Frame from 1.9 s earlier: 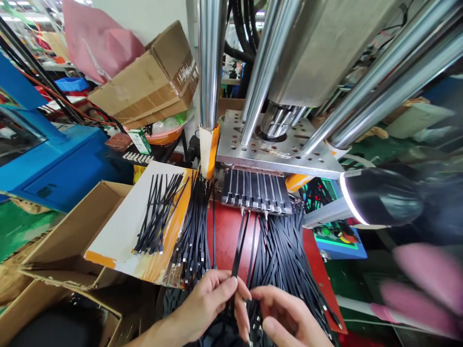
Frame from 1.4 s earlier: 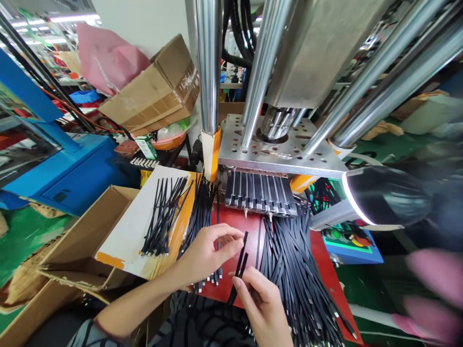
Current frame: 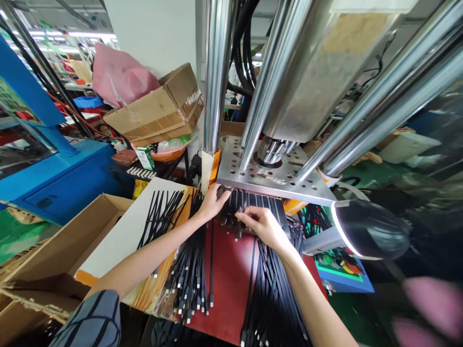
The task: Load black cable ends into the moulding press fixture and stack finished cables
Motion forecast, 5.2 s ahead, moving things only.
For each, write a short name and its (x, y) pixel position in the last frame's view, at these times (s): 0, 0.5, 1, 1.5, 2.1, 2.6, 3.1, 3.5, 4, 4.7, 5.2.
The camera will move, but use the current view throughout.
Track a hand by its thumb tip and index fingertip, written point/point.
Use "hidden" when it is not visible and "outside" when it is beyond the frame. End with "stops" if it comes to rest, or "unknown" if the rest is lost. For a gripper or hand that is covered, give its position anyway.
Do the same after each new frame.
pair of flat black cables: hidden hidden hidden hidden hidden hidden (214, 276) (239, 284) (232, 284) (247, 304) (242, 297)
left hand: (228, 192)/(229, 189) (225, 227)/(232, 218) (233, 237)/(236, 217) (237, 203)/(237, 193) (218, 213)/(217, 211) (195, 245)/(187, 254) (221, 292)/(211, 295) (242, 291)/(240, 306) (238, 297)/(234, 311) (242, 344)/outside (247, 288)/(246, 280)
right hand: (237, 214)/(248, 227) (231, 197)/(237, 205) (244, 204)/(238, 201) (243, 195)/(238, 190) (251, 243)/(232, 227) unknown

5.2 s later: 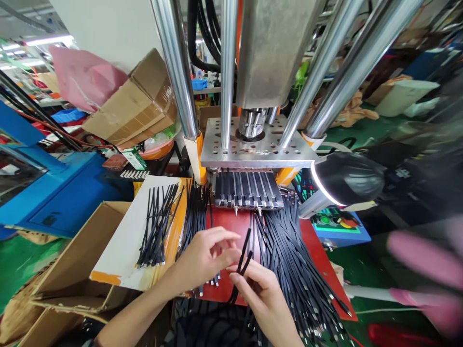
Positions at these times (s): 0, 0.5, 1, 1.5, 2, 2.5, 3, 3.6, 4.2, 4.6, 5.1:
pair of flat black cables: (242, 265) (236, 272) (232, 242) (238, 181) (238, 182) (237, 180) (236, 185) stops
pair of flat black cables: hidden hidden hidden hidden hidden hidden hidden (270, 247) (242, 255) (237, 262) (245, 265)
left hand: (241, 255)/(242, 249) (247, 254)/(245, 269) (233, 192)/(235, 198) (230, 200)/(236, 190) (240, 214)/(242, 199) (246, 209)/(242, 188) (238, 172)/(238, 171) (203, 230)/(203, 232) (221, 237)/(212, 248) (241, 279)/(229, 295) (247, 265)/(247, 261)
right hand: (232, 270)/(226, 278) (240, 271)/(234, 278) (231, 277)/(241, 288) (235, 184)/(244, 191) (237, 182)/(239, 183) (253, 194)/(241, 183) (245, 166)/(240, 158) (274, 256)/(279, 267) (240, 273)/(250, 293) (233, 276)/(238, 286) (240, 264)/(248, 285)

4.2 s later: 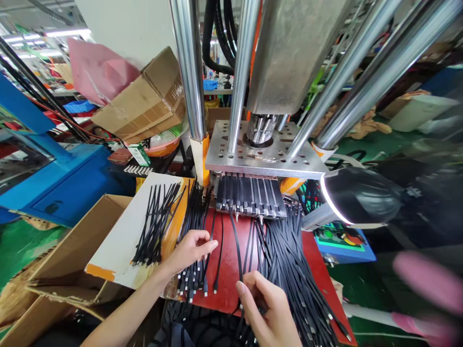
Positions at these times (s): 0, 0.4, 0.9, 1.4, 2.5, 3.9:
pair of flat black cables: (239, 264) (234, 270) (244, 276) (244, 283) (263, 189) (263, 190)
left hand: (219, 243)/(209, 253) (238, 290)/(224, 305) (245, 275)/(244, 271) (260, 274)/(254, 268) (252, 217)/(259, 207) (261, 223)/(263, 201)
right hand: (237, 283)/(245, 305) (229, 286)/(234, 296) (238, 274)/(243, 296) (247, 278)/(241, 285) (255, 188)/(268, 198) (272, 201)/(259, 195)

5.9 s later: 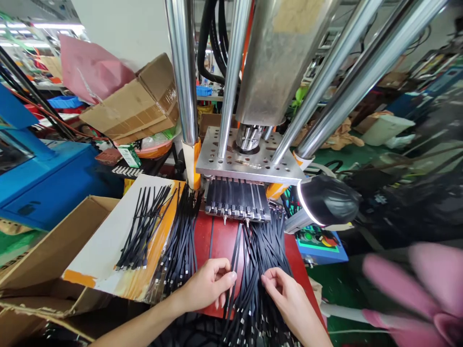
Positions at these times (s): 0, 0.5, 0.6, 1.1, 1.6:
left hand: (242, 273)/(228, 279) (242, 269)/(243, 289) (243, 292)/(239, 308) (245, 265)/(243, 272) (246, 258)/(248, 267)
right hand: (262, 273)/(266, 281) (229, 311)/(233, 320) (237, 293)/(232, 289) (229, 280)/(226, 299) (229, 273)/(225, 279)

